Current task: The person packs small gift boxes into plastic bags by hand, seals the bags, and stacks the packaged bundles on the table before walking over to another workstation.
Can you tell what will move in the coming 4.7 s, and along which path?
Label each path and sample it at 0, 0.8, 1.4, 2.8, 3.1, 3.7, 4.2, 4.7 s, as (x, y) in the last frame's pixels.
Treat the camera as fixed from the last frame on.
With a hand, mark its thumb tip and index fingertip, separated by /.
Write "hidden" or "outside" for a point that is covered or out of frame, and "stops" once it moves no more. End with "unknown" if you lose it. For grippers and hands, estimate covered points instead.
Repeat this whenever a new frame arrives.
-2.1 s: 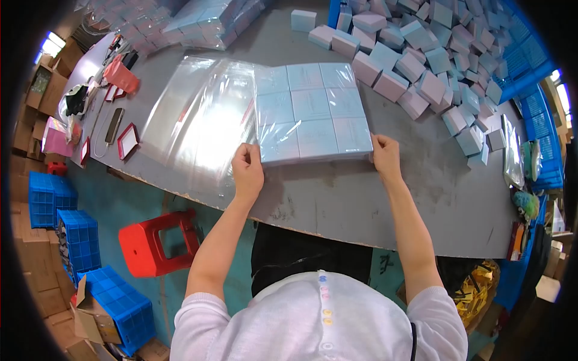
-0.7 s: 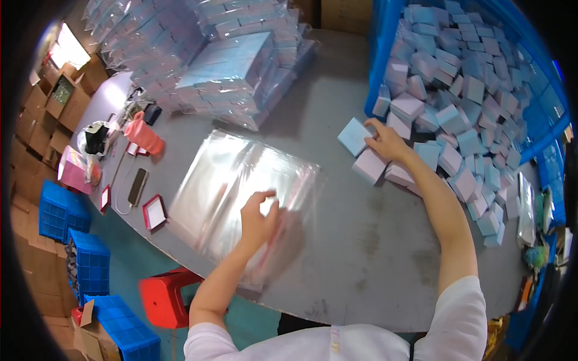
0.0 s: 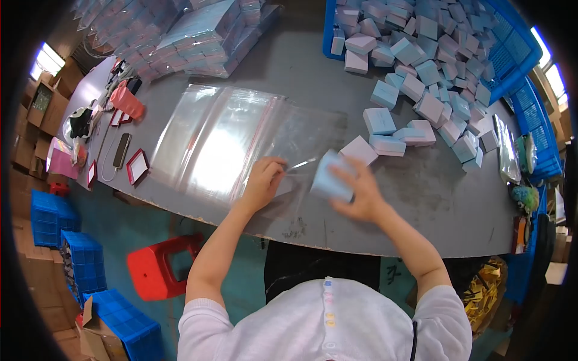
clear plastic bag: (298, 153) (300, 171) (305, 176) (334, 182) (337, 177) (322, 170) (333, 159) (322, 165)
blue and pink gift box: (332, 176) (341, 163) (339, 166) (334, 129) (324, 134) (326, 108) stops
pink and blue gift box: (359, 152) (323, 169) (322, 170) hidden hidden (322, 124) stops
pink and blue gift box: hidden (392, 131) (392, 131) (392, 131) (392, 131) (392, 131) (392, 131) (395, 186)
blue and pink gift box: hidden (411, 128) (411, 128) (411, 128) (411, 128) (411, 128) (410, 126) (407, 180)
left hand: (284, 173)/(281, 169) (274, 164)/(262, 147) (299, 172)/(296, 166) (318, 215)/(325, 225) (277, 166)/(284, 174) (248, 139)/(244, 139) (330, 207)/(330, 172) (299, 189)/(302, 173)
right hand: (337, 196)/(333, 166) (334, 173)/(339, 155) (333, 175)/(340, 155) (324, 142)/(339, 116) (321, 148)/(336, 121) (404, 172)/(393, 154) (404, 133)/(416, 118) (407, 196)/(405, 165)

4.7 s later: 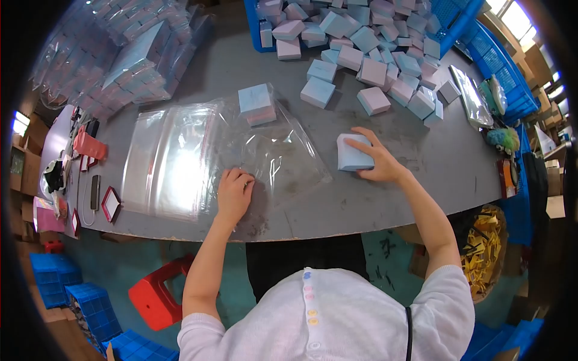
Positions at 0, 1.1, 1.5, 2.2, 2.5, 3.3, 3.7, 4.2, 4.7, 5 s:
clear plastic bag: (269, 158) (262, 169) (268, 157) (272, 153) (255, 160) (269, 158) (259, 148) (261, 144) (260, 141) (259, 147)
pink and blue gift box: (347, 161) (236, 172) (237, 136) (237, 136) hidden hidden hidden hidden hidden hidden
blue and pink gift box: (356, 151) (235, 159) (230, 110) stops
pair of blue and pink gift boxes: (373, 100) (373, 100) (373, 100) (375, 95) (302, 173) (227, 166) (210, 130) stops
pink and blue gift box: (317, 92) (317, 92) (317, 92) (317, 92) (317, 92) (317, 92) (317, 92) (317, 92) (317, 92) (303, 90)
blue and pink gift box: hidden hidden hidden hidden hidden hidden (406, 97) (425, 92) (383, 115) (301, 85)
left hand: (254, 187)/(252, 172) (220, 185)/(205, 187) (252, 188)/(254, 194) (266, 192)/(261, 179) (248, 192)/(250, 183) (250, 205)/(248, 204) (249, 197)/(247, 196) (224, 186)/(223, 187) (218, 186)/(213, 179) (225, 187)/(226, 179)
right hand: (364, 167)/(351, 136) (243, 182)/(244, 151) (274, 179)/(264, 159) (373, 107)/(378, 85) (327, 190)/(308, 149) (235, 177)/(248, 137) (231, 166)/(234, 142) (411, 105)/(415, 88) (377, 131)/(386, 104) (299, 105)/(300, 77)

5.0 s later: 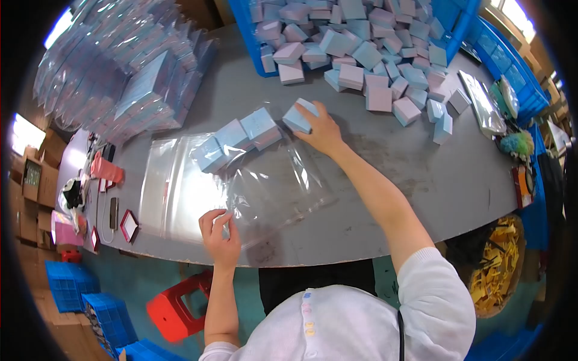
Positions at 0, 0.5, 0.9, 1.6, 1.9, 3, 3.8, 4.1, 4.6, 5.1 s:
clear plastic bag: (262, 180) (251, 193) (265, 188) (276, 173) (276, 172) (260, 182) (272, 173) (271, 180) (251, 197) (255, 188)
pink and blue gift box: (299, 125) (278, 206) (277, 169) hidden hidden hidden hidden hidden hidden hidden
blue and pink gift box: (300, 116) (278, 197) (275, 147) stops
pink and blue gift box: hidden hidden (359, 119) (359, 119) (359, 119) (359, 119) (359, 119) (359, 119) (249, 252) (227, 224)
pair of blue and pink gift boxes: (443, 129) (443, 129) (443, 129) (443, 129) (438, 137) (275, 190) (256, 168) stops
blue and pink gift box: hidden hidden hidden hidden hidden (360, 92) (358, 100) (324, 133) (271, 230) (238, 201)
left hand: (232, 220)/(232, 213) (250, 218)/(251, 211) (268, 216)/(268, 210) (269, 205)/(272, 199) (265, 204)/(267, 196) (275, 212)/(277, 205) (269, 208)/(271, 200) (265, 218)/(267, 210) (254, 231)/(252, 222) (263, 239)/(260, 240)
right hand: (303, 134)/(302, 106) (285, 230)/(273, 195) (280, 197)/(287, 167) (386, 116)/(396, 94) (438, 136)/(446, 121) (274, 217)/(265, 191) (364, 108)/(364, 91) (329, 148)/(329, 121) (290, 245)/(270, 220) (262, 223)/(264, 189)

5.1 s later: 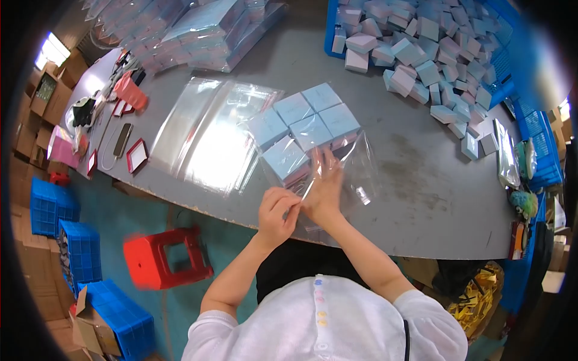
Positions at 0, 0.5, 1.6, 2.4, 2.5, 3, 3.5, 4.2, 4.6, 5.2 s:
clear plastic bag: (312, 149) (328, 143) (325, 149) (335, 148) (335, 146) (333, 146) (341, 142) (336, 147) (329, 150) (338, 146)
blue and pink gift box: (285, 158) (281, 144) stops
blue and pink gift box: hidden hidden (482, 128) (431, 136) (437, 133) (446, 109) (423, 91) (336, 196) (353, 148) (354, 144)
blue and pink gift box: hidden hidden (397, 127) (397, 127) (397, 127) (397, 127) (397, 127) (397, 127) (397, 127) (413, 115)
pink and blue gift box: hidden hidden (423, 119) (423, 119) (423, 119) (423, 119) (423, 119) (423, 119) (423, 119) (418, 135)
blue and pink gift box: hidden (471, 146) (471, 146) (437, 169) (442, 167) stops
left hand: (301, 203)/(301, 203) (300, 193)/(301, 192) (303, 173)/(303, 172) (298, 183)/(299, 181) (296, 184)/(297, 183) (294, 187)/(295, 186) (312, 187)/(315, 173) (337, 173)/(342, 167) (338, 185)/(345, 179) (336, 182)/(343, 176)
right hand: (297, 189)/(314, 154) (431, 125)/(438, 111) (486, 127)/(490, 129) (439, 149)/(446, 126) (441, 147)/(449, 126) (448, 121)/(459, 103) (421, 93)/(443, 90) (350, 210)/(351, 177) (358, 181)/(365, 168) (413, 131)/(416, 107)

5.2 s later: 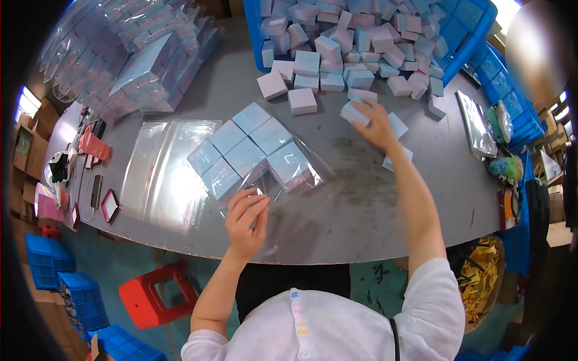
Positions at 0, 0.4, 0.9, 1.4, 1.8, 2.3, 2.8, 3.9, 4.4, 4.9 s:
clear plastic bag: (260, 171) (252, 173) (251, 172) (257, 161) (249, 173) (241, 191) (236, 188) (245, 186) (245, 187) (234, 189)
blue and pink gift box: (356, 113) (365, 139) (270, 180) stops
pink and blue gift box: (357, 135) (350, 153) hidden hidden hidden hidden hidden hidden hidden hidden
blue and pink gift box: (396, 125) (396, 125) (396, 125) (305, 86) (334, 124) (240, 234) (210, 218) stops
pink and blue gift box: (303, 101) (303, 101) (303, 101) (303, 101) (325, 132) (256, 233) hidden hidden hidden hidden
left hand: (267, 207)/(270, 201) (263, 208)/(265, 198) (272, 210)/(276, 200) (273, 209)/(278, 198) (256, 218)/(259, 209) (236, 245)/(233, 245) (241, 243)/(236, 244) (276, 248)/(279, 242) (262, 308)/(259, 308) (210, 250)/(213, 243)
right hand: (355, 130)/(353, 105) (356, 167)/(359, 132) (306, 196)/(305, 173) (303, 99)/(316, 72) (327, 147)/(332, 110) (252, 246)/(239, 222) (271, 235)/(253, 221) (249, 166)/(248, 143) (250, 165)/(249, 143) (315, 198)/(296, 203)

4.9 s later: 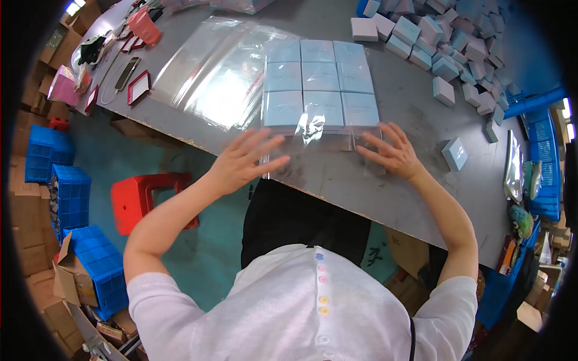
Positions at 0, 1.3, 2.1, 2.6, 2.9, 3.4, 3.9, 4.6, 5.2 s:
clear plastic bag: (319, 97) (320, 66) outside hidden hidden hidden outside stops
pink and blue gift box: (364, 29) (364, 29) (364, 29) (361, 50) (386, 94) (386, 94) (386, 94) (349, 125) (344, 116)
blue and pink gift box: hidden (399, 43) (399, 43) (399, 43) (398, 44) (397, 49) (392, 81) (373, 112) (371, 106)
clear plastic bag: hidden hidden (250, 75) (250, 75) (250, 75) (250, 75) (246, 75) (259, 85) (277, 99)
left hand: (255, 156)/(264, 148) (277, 95)/(267, 85) outside (434, 33)/(516, 57) (434, 63)/(504, 51) (270, 54)/(268, 51) (246, 67)/(238, 70) (297, 99)/(294, 99) (295, 72)/(294, 73)
right hand: (386, 146)/(370, 142) (377, 95)/(372, 96) (392, 125)/(395, 117) (366, 57)/(358, 39) (392, 61)/(397, 45) (401, 64)/(403, 41) (391, 106)/(392, 76) (370, 144)/(376, 105) (360, 140)/(375, 97)

